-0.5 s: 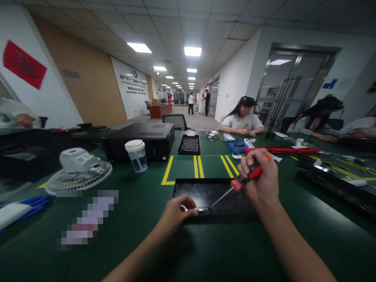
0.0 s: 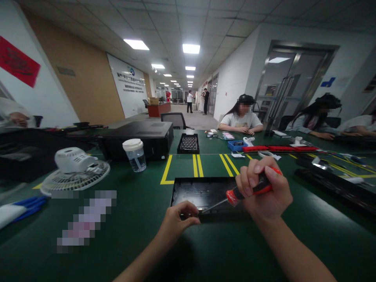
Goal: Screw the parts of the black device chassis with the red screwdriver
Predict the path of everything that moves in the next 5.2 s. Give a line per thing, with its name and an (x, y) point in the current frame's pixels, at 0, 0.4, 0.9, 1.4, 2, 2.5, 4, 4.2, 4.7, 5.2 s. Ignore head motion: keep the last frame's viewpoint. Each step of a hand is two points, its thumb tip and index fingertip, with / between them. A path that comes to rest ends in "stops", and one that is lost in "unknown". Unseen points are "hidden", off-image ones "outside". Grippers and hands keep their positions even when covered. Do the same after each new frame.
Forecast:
red and black screwdriver: (239, 194) (237, 195) (235, 196) (237, 203) (230, 187) (213, 177) (206, 184) stops
left hand: (199, 220)/(197, 214) (200, 221)/(199, 216) (200, 223)/(198, 217) (202, 223)/(200, 220) (186, 202)/(188, 201) (178, 207)/(176, 196) (181, 212)/(176, 196) (177, 204)/(174, 195) stops
right hand: (266, 166)/(262, 175) (263, 168)/(259, 177) (260, 170)/(257, 178) (269, 186)/(258, 189) (251, 167)/(246, 169) (214, 156)/(214, 159) (200, 165)/(201, 169) (199, 166)/(202, 170) (209, 165)/(200, 170) (209, 167)/(202, 169)

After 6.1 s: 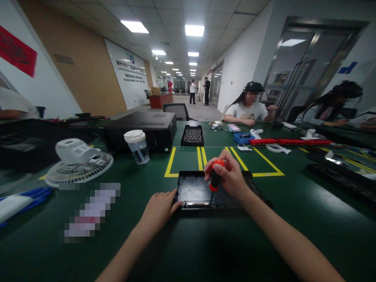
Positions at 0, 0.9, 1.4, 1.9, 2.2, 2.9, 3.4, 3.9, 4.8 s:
right hand: (215, 165)/(222, 164) (208, 164)/(211, 160) (217, 162)/(209, 161) (213, 164)/(208, 162) (213, 165)/(209, 163) (213, 162)/(214, 163) (210, 162)/(215, 162) (207, 161)/(216, 161) (221, 156)/(210, 160)

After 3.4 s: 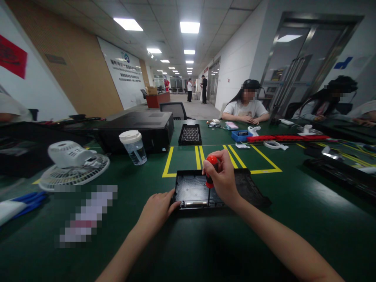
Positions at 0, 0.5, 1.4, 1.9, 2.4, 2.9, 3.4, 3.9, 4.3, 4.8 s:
right hand: (205, 161)/(211, 161) (202, 160)/(212, 160) (216, 154)/(205, 159) (215, 156)/(206, 163) (216, 155)/(210, 159) (214, 157)/(211, 155) (213, 157)/(213, 154) (214, 157)/(217, 154) (215, 157)/(219, 154) (211, 161)/(220, 156)

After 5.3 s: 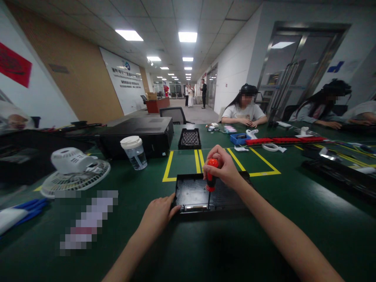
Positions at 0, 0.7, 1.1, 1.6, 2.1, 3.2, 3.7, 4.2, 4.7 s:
right hand: (204, 169)/(212, 159) (199, 168)/(202, 166) (197, 166)/(206, 168) (199, 161)/(209, 168) (206, 159)/(211, 168) (213, 161)/(213, 162) (209, 159)/(205, 161) (213, 159)/(205, 163) (211, 164)/(207, 170)

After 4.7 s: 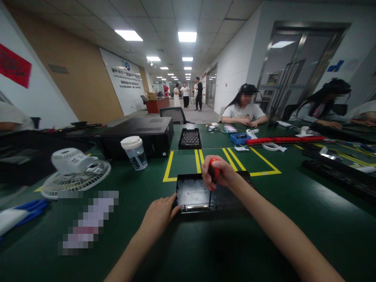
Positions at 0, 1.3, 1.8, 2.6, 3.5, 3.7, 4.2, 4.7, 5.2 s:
right hand: (212, 163)/(208, 170) (211, 161)/(210, 166) (214, 160)/(212, 165) (222, 161)/(213, 165) (219, 164)/(215, 166) (217, 164)/(217, 167) (215, 164)/(218, 166) (214, 165)/(218, 167) (213, 167)/(220, 169)

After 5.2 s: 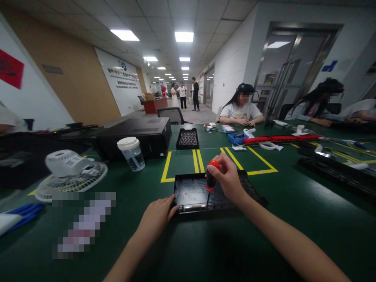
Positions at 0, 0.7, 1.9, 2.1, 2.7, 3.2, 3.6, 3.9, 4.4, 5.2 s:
right hand: (209, 167)/(216, 168) (202, 173)/(209, 166) (206, 166)/(208, 169) (214, 156)/(209, 169) (217, 155)/(208, 164) (218, 156)/(210, 164) (216, 160)/(209, 165) (216, 162)/(211, 165) (215, 162)/(215, 165) (211, 163)/(217, 165)

